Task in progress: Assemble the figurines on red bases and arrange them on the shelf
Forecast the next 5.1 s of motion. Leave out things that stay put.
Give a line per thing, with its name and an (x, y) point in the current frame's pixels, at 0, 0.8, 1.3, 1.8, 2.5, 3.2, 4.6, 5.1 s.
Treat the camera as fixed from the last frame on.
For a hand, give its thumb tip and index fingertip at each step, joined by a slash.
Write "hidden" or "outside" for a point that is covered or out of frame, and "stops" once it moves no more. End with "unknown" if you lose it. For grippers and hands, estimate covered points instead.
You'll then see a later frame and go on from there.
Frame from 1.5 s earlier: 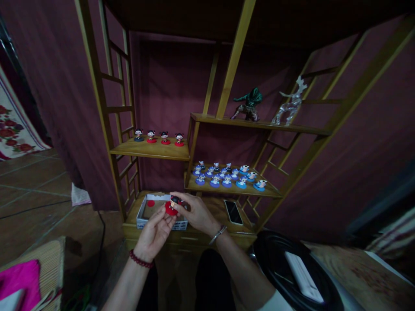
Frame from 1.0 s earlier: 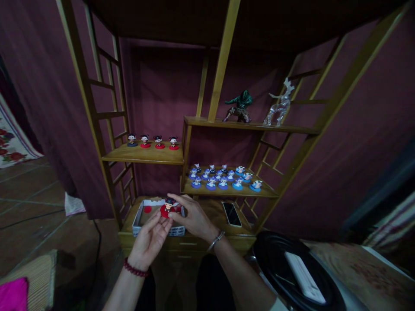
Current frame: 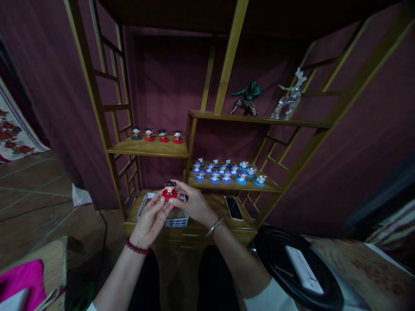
black-haired figurine on red base: (170, 191) (162, 176) (158, 163) (151, 150) (143, 143) (138, 141) (132, 139) (132, 138)
left hand: (165, 198)/(166, 189) (158, 183)/(159, 175) (155, 170)/(152, 165) (147, 163)/(146, 153) (140, 161)/(141, 147) (132, 157)/(136, 147) (131, 152)/(130, 146) (131, 154)/(131, 146)
right hand: (170, 200)/(170, 180) (161, 186)/(162, 168) (156, 173)/(158, 157) (149, 158)/(151, 142) (140, 149)/(144, 133) (135, 149)/(141, 131) (132, 144)/(133, 135) (136, 143)/(132, 136)

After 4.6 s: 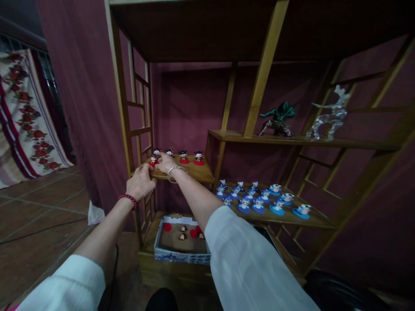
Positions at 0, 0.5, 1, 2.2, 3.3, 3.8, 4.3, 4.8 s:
left hand: (154, 177)/(153, 170) (154, 179)/(154, 170) (153, 180)/(154, 169) (153, 180)/(154, 170) (152, 184)/(153, 170) (157, 189)/(153, 171) (162, 191)/(156, 174) (160, 196)/(155, 176)

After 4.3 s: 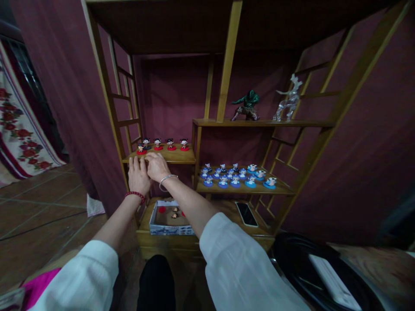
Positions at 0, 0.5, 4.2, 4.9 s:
left hand: (151, 173)/(145, 159) (149, 177)/(144, 161) (164, 211)/(164, 208) (173, 209)/(170, 210)
right hand: (148, 164)/(144, 161) (148, 172)/(142, 162) (177, 220)/(178, 227) (178, 220)/(177, 219)

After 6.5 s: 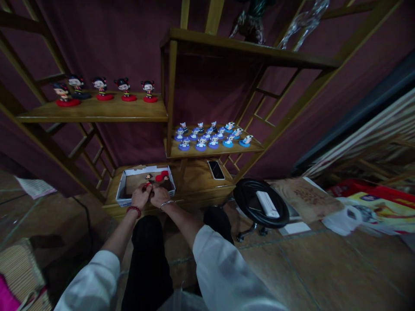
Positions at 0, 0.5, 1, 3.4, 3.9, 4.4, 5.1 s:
right hand: (151, 194)/(151, 191) (149, 194)/(151, 190) (150, 191)/(151, 190) (148, 191)/(146, 187) (149, 189)/(147, 183) (151, 188)/(147, 182) (151, 186)/(147, 183)

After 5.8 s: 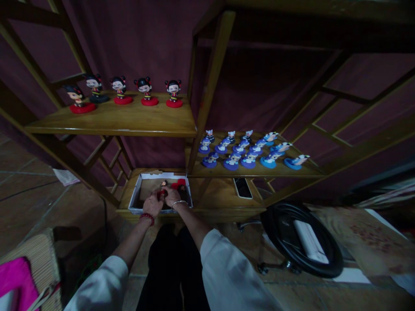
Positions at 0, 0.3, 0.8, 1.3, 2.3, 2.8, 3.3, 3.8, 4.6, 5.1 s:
small black-haired figurine: (163, 194) (163, 193) (163, 195) (163, 194) (164, 195) (165, 196) (167, 195) (168, 197) (172, 202) (171, 204)
round red base: (160, 195) (160, 196) (160, 197) (160, 197) (160, 196) (160, 198) (160, 196) (159, 201) (163, 210) (164, 216)
left hand: (162, 196)/(160, 192) (162, 196)/(160, 193) (163, 197)/(161, 194) (163, 197)/(161, 193) (162, 197)/(161, 195) (163, 198)/(162, 195) (158, 196)/(161, 193) (156, 201)/(160, 198) (161, 212)/(162, 207) (161, 216)/(162, 211)
right hand: (163, 197)/(160, 189) (163, 196)/(160, 188) (164, 195)/(158, 190) (162, 196)/(158, 193) (164, 198)/(163, 194) (166, 200)/(164, 196) (167, 199)/(167, 193) (168, 200)/(168, 195) (171, 204)/(168, 198) (169, 207)/(164, 197)

